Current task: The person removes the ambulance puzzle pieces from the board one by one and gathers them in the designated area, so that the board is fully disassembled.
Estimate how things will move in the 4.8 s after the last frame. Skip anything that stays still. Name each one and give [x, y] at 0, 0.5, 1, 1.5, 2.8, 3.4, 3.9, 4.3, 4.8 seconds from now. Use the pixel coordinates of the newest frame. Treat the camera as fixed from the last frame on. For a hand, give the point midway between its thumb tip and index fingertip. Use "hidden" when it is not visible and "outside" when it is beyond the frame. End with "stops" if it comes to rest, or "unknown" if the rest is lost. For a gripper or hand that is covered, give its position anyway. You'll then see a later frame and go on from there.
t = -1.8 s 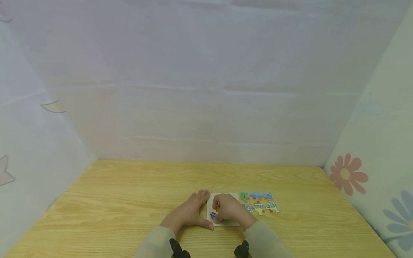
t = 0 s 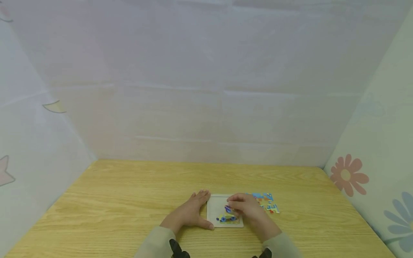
purple and yellow puzzle piece: [229, 211] [237, 212] [245, 215] [250, 221] stops
right hand: [222, 203] [230, 205] [238, 207] [242, 213] [234, 204] [220, 208] [217, 217] stops

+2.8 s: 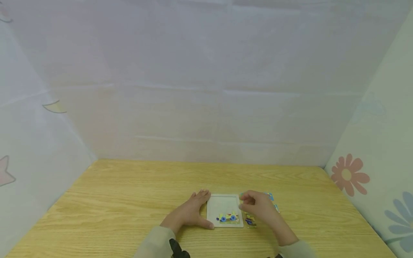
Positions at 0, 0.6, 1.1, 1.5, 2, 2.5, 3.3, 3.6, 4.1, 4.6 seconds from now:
right hand: [234, 204] [221, 208] [217, 217] [217, 220] [217, 220] [217, 219] [218, 218] [218, 217] [218, 214] [220, 208]

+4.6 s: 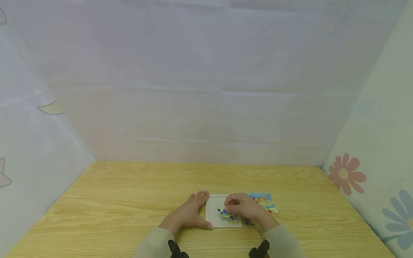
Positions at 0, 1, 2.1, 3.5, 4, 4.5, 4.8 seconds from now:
puzzle piece with blue wheel and purple tab: [224, 213] [246, 212] [262, 220] stops
right hand: [219, 208] [240, 209] [254, 215] [246, 199] [234, 202] [227, 212] [225, 215]

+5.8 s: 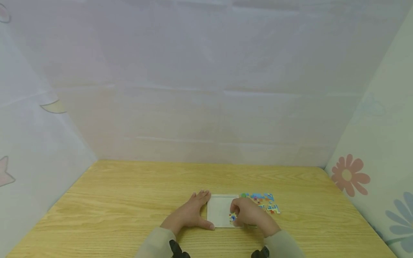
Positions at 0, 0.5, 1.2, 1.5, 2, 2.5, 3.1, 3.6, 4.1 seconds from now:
puzzle piece with blue wheel and red dot: [234, 218] [234, 217] [235, 215] [236, 213] [244, 210] [255, 210] [269, 215] [279, 220] [279, 220]
right hand: [227, 219] [227, 218] [228, 210] [229, 207] [236, 203] [247, 204] [261, 208] [271, 213] [272, 214]

